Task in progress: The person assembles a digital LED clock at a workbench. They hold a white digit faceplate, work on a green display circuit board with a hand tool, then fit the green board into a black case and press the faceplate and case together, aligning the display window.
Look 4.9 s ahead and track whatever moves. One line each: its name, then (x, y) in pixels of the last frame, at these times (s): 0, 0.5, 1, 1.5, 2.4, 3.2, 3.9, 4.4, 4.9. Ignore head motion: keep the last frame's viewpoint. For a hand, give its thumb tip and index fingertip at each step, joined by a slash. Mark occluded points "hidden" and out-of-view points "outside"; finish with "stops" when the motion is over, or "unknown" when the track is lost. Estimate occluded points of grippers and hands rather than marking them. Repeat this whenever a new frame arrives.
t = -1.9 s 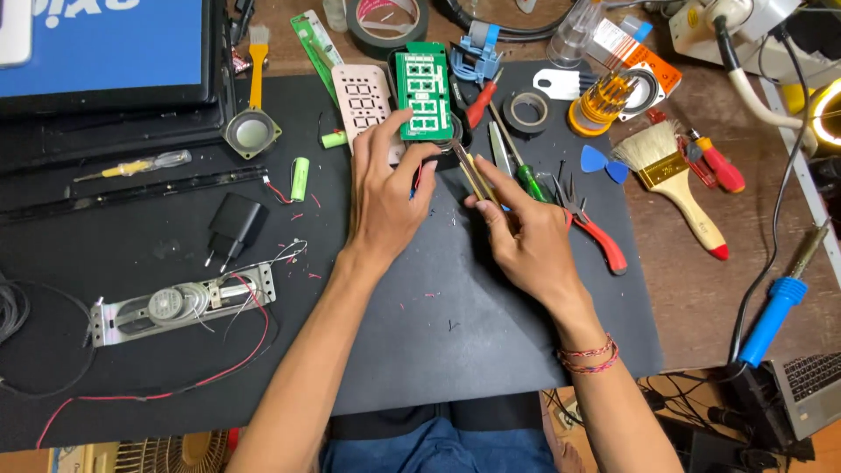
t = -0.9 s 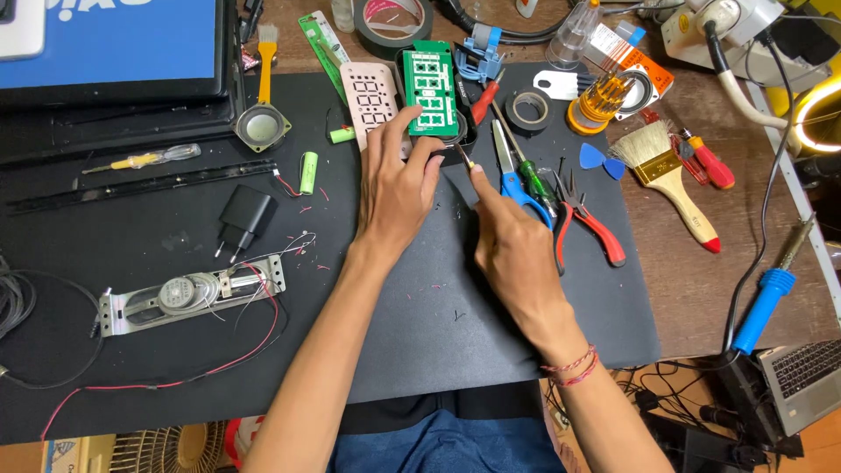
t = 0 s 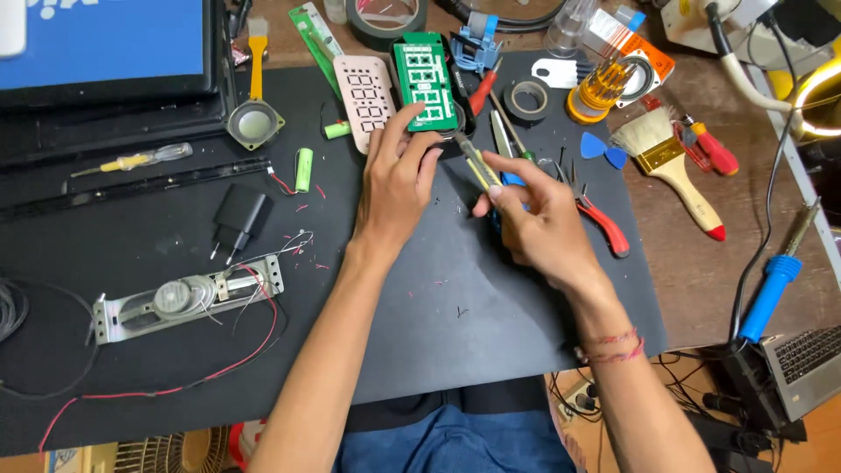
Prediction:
yellow utility knife: (485, 173) (482, 186) (482, 185) (480, 184) (465, 177) (487, 179) (476, 180) (472, 176) (498, 171)
right hand: (496, 193)/(481, 159) (479, 204)/(474, 158) (480, 202)/(473, 157) (477, 202)/(470, 155) (478, 213)/(464, 153) (489, 195)/(477, 153) (474, 200)/(469, 158) (477, 209)/(468, 160) (503, 192)/(498, 157)

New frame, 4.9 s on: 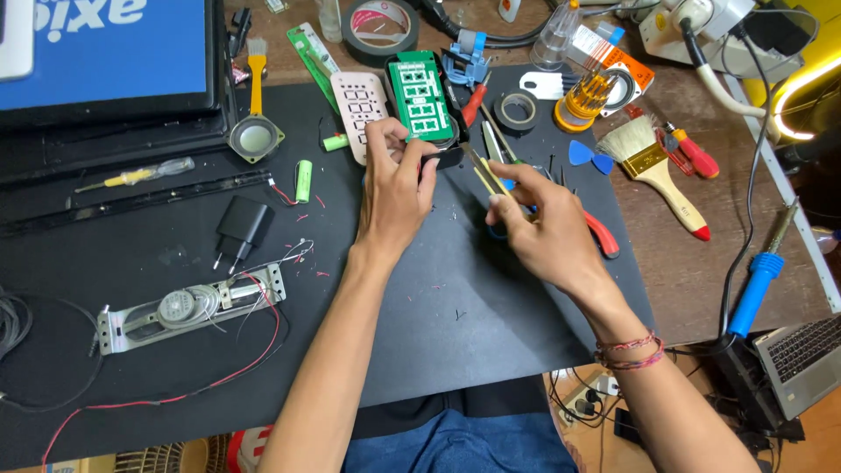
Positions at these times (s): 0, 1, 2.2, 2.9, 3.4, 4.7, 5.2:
yellow utility knife: (491, 181) (473, 180) (473, 189) (470, 188) (491, 184) (477, 192) (485, 185)
right hand: (497, 200)/(491, 168) (476, 195)/(463, 170) (480, 215)/(472, 174) (470, 203)/(465, 176) (492, 199)/(487, 163) (473, 204)/(466, 177) (488, 207)/(485, 169)

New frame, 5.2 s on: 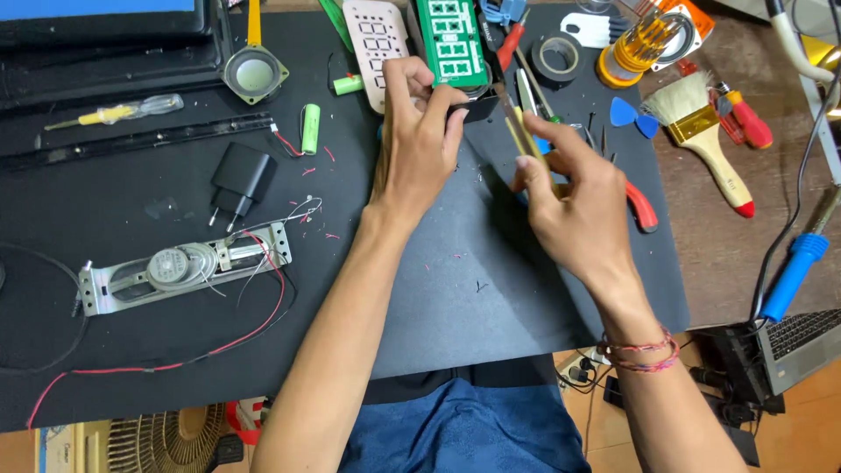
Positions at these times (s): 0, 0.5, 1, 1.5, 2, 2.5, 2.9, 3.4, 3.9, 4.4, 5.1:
yellow utility knife: (523, 135) (518, 146) (515, 146) (507, 139) (496, 133) (494, 139) (511, 140) (504, 138) (530, 141) (523, 144) (510, 151)
right hand: (524, 161)/(525, 116) (517, 165)/(514, 120) (512, 164)/(509, 120) (508, 161)/(508, 119) (499, 165)/(494, 116) (494, 176)/(493, 115) (514, 165)/(507, 119) (511, 175)/(504, 122) (539, 163)/(529, 118) (525, 172)/(524, 123) (511, 172)/(509, 128)

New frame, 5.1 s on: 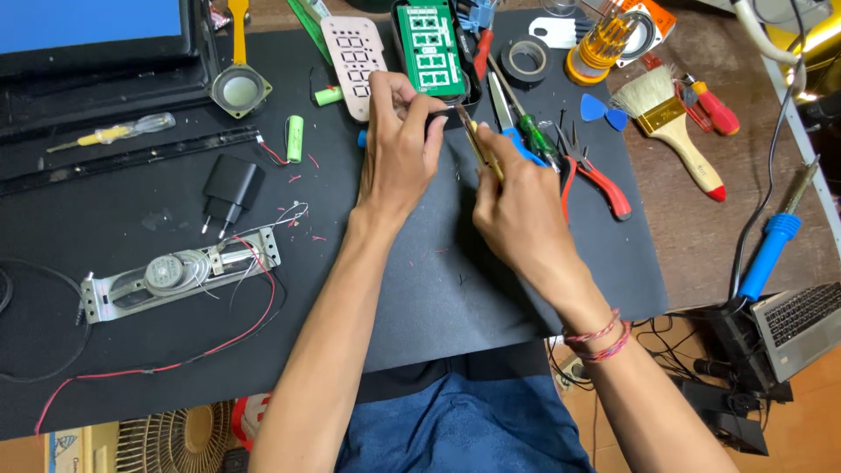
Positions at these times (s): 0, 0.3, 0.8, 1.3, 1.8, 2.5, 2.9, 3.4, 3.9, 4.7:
right hand: (487, 168)/(481, 128) (489, 163)/(478, 131) (493, 161)/(483, 120) (492, 169)/(486, 127) (494, 157)/(476, 125) (489, 171)/(488, 124) (486, 172)/(481, 126) (488, 189)/(481, 126) (490, 167)/(480, 122) (500, 175)/(495, 130)

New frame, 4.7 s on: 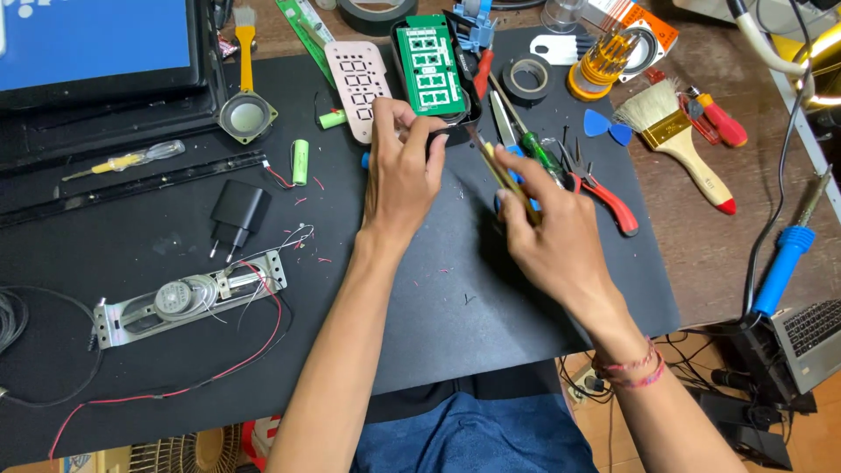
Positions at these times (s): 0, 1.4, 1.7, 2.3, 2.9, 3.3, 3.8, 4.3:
yellow utility knife: (502, 172) (475, 163) (476, 161) (491, 166) (489, 170) stops
right hand: (505, 193)/(499, 149) (480, 189)/(471, 143) (483, 176)/(474, 141) (505, 195)/(494, 146) (497, 197)/(491, 152) (491, 195)/(488, 156) (486, 186)/(482, 155) (486, 183)/(484, 147)

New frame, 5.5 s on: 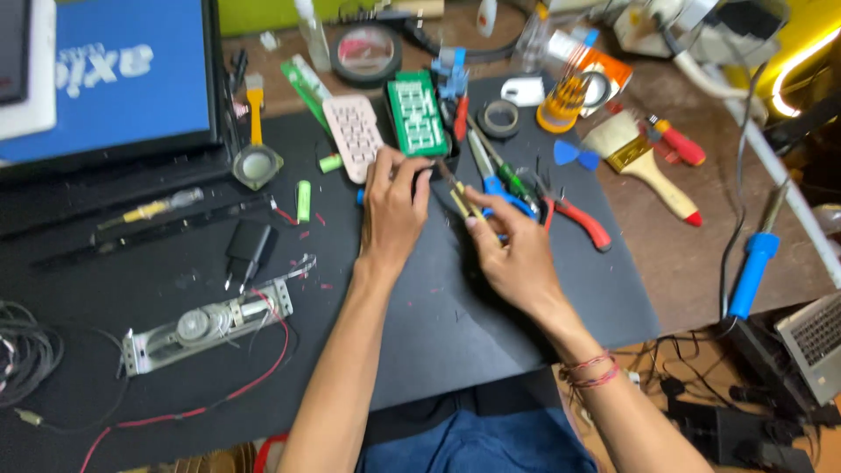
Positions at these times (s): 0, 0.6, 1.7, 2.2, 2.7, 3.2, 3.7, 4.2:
yellow utility knife: (467, 202) (468, 206) (459, 204) (457, 205) (461, 197) (478, 207) (473, 180) (478, 175)
right hand: (472, 221)/(468, 190) (471, 226)/(465, 187) (475, 247)/(455, 192) (477, 243)/(458, 195) (474, 236)/(456, 189) (484, 225)/(478, 191) (477, 206)/(480, 171) (476, 197)/(482, 167)

